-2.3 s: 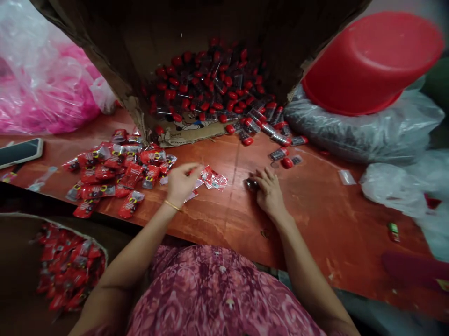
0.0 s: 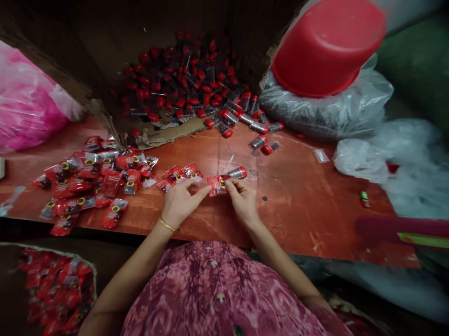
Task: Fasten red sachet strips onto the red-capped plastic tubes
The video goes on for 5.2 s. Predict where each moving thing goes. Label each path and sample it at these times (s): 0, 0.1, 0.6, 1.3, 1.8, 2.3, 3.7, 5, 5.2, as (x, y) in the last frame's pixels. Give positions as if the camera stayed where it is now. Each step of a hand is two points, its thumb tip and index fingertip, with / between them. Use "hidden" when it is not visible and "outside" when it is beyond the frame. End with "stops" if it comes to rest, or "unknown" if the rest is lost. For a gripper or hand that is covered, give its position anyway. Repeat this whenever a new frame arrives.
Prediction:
red-capped clear tube: (236, 174) (236, 174) (237, 174) (240, 181) (230, 194) (227, 201) (221, 201) (199, 182) (196, 182)
red printed sachet: (217, 186) (215, 185) (204, 180) (199, 179) (202, 182) (204, 187) (202, 187) (184, 179) (179, 178)
left hand: (212, 192)/(207, 192) (216, 197)/(212, 196) (210, 178)/(208, 181) (204, 177)/(203, 185) (207, 177)/(206, 187) (210, 185)/(209, 192) (207, 184)/(207, 191) (203, 180)/(207, 193) (196, 180)/(202, 189)
right hand: (224, 182)/(220, 186) (223, 182)/(219, 185) (231, 171)/(235, 172) (238, 185)/(243, 181) (233, 196)/(229, 192) (228, 200)/(225, 201) (222, 199)/(219, 201) (208, 188)/(209, 190) (202, 186)/(204, 189)

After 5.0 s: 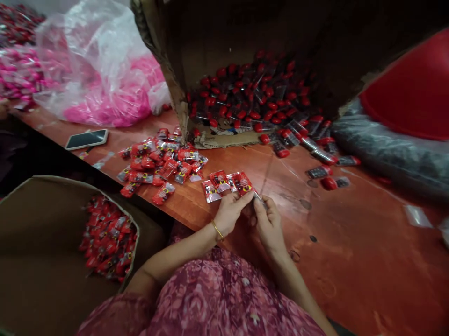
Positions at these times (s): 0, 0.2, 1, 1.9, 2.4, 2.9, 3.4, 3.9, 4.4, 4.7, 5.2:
red-capped clear tube: (250, 191) (248, 190) (238, 181) hidden hidden hidden hidden hidden hidden hidden hidden
red printed sachet: (243, 184) (241, 181) (232, 176) (219, 167) (213, 163) stops
red-capped clear tube: hidden hidden hidden hidden (287, 179) (286, 181) (286, 181) (286, 181) (286, 181) (276, 183) (278, 191)
red printed sachet: (237, 179) (237, 179) (237, 179) (237, 179) (237, 179) (235, 175) (243, 175) (255, 182) (251, 183) (248, 179) (245, 182)
left hand: (256, 192)/(253, 205) (250, 189)/(249, 199) (243, 180)/(244, 188) (176, 145)/(185, 142) (185, 156)/(193, 153) (216, 164)/(213, 172) (245, 169)/(237, 177) (255, 181)/(247, 186) (251, 179)/(241, 183) (245, 176)/(239, 181) (240, 178)/(236, 183)
right hand: (256, 201)/(253, 203) (251, 196)/(249, 200) (242, 189)/(242, 191) (270, 142)/(274, 137) (243, 187)/(248, 179) (235, 180)/(239, 174) (248, 179)/(242, 176) (262, 181)/(256, 195) (263, 186)/(250, 184) (284, 185)/(271, 173) (273, 198)/(263, 191)

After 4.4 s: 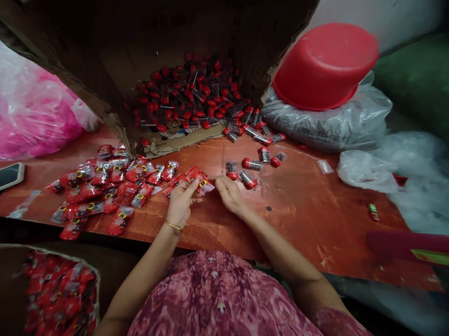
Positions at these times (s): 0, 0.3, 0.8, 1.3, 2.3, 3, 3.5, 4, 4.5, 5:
red-capped clear tube: (232, 171) (229, 174) (227, 182) (221, 200) (213, 190) (196, 187) (184, 184) hidden hidden hidden
red printed sachet: (202, 182) (199, 179) (197, 182) (199, 183) (200, 181) (190, 180) (178, 180) hidden hidden hidden
red printed sachet: hidden hidden hidden hidden hidden hidden (198, 177) (198, 177) (198, 177) (211, 179)
left hand: (203, 178)/(197, 183) (198, 176)/(195, 182) (194, 180)/(193, 184) (198, 181)/(198, 186) (212, 186)/(204, 184) (207, 186)/(205, 188) (188, 184)/(189, 187) (201, 177)/(197, 173) (200, 179)/(201, 177) (206, 179)/(207, 177)
right hand: (218, 180)/(208, 182) (237, 173)/(225, 165) (227, 188)/(220, 184) (227, 206)/(218, 190) (215, 196)/(215, 180) (203, 193)/(205, 190) (183, 194)/(195, 195) (243, 179)/(249, 172) (221, 185)/(221, 179) (214, 178)/(210, 182)

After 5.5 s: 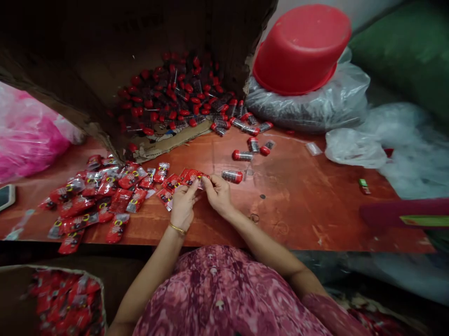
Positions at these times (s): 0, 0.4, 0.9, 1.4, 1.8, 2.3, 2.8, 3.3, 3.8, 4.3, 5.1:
red-capped clear tube: (232, 176) (231, 178) (232, 178) (219, 197) (217, 195) (210, 195) (199, 190) (187, 184) hidden hidden hidden
red printed sachet: (199, 179) (196, 178) (195, 181) (202, 183) (205, 188) (198, 183) (191, 180) (184, 181) hidden hidden hidden
red-capped clear tube: (242, 156) (242, 156) (242, 156) (242, 156) (242, 156) (242, 156) (242, 156) (242, 156) (227, 170) (226, 173) (225, 179)
red printed sachet: hidden hidden hidden hidden hidden hidden hidden hidden (187, 179) (191, 178) (196, 187)
left hand: (202, 180)/(200, 186) (199, 178)/(197, 185) (199, 179)/(199, 186) (204, 183)/(205, 193) (205, 186)/(203, 198) (210, 189)/(208, 188) (201, 182)/(202, 188) (197, 185)/(195, 188) (168, 165)/(170, 166) (193, 181)/(195, 177) (198, 189)/(197, 193)
right hand: (204, 178)/(205, 190) (225, 184)/(224, 180) (233, 185)/(231, 178) (222, 197)/(219, 201) (221, 196)/(218, 200) (215, 193)/(213, 199) (206, 193)/(203, 194) (196, 184)/(205, 191) (221, 176)/(222, 166) (206, 181)/(205, 180) (203, 188)/(200, 194)

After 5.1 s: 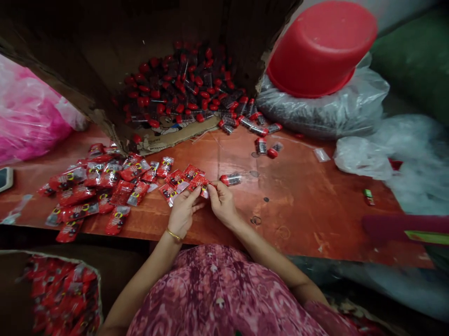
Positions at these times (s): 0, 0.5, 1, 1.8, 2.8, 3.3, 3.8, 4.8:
red-capped clear tube: (231, 179) (230, 179) (231, 189) (217, 198) hidden hidden hidden (229, 191)
red printed sachet: (201, 185) (198, 179) (197, 180) (194, 183) (212, 188) (213, 191) (214, 195) (196, 184)
left hand: (204, 187)/(202, 191) (197, 177)/(195, 184) (194, 178)/(195, 183) (193, 177)/(195, 187) (211, 186)/(215, 187) unknown
right hand: (208, 186)/(204, 192) (233, 179)/(235, 168) (234, 194)/(230, 183) (226, 201)/(215, 199) unknown

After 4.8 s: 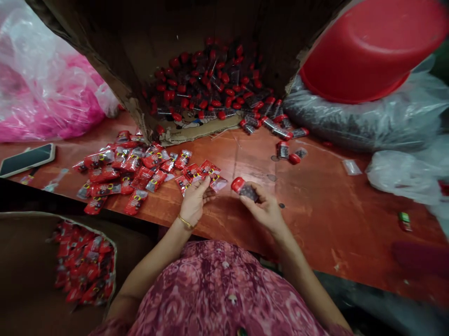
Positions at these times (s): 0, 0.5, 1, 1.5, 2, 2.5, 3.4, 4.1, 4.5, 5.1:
red-capped clear tube: (245, 189) (231, 201) (230, 192) (223, 192) hidden hidden hidden hidden hidden hidden
red printed sachet: (213, 177) (217, 181) (217, 182) (211, 183) (197, 178) hidden hidden hidden hidden hidden
red-capped clear tube: (282, 150) (282, 150) (282, 150) (282, 150) (282, 150) (270, 148) (248, 168) (248, 168) (248, 168) (247, 171)
red printed sachet: hidden hidden hidden hidden (209, 169) (209, 169) (217, 167) (228, 169) (222, 168) (219, 174)
left hand: (213, 175)/(211, 184) (218, 179)/(216, 181) (226, 190)/(220, 184) (224, 184)/(222, 182) (209, 177)/(209, 177) (138, 142)/(161, 142) (219, 175)/(215, 162) (218, 176)/(217, 161) (230, 172)/(227, 182) (219, 166)/(215, 173)
right hand: (240, 195)/(239, 186) (228, 208)/(225, 198) (226, 197)/(225, 190) (222, 195)/(222, 192) (208, 185)/(216, 187) (269, 157)/(271, 148) (220, 169)/(219, 177) (238, 163)/(238, 177) (231, 169)/(226, 174) (247, 175)/(247, 168)

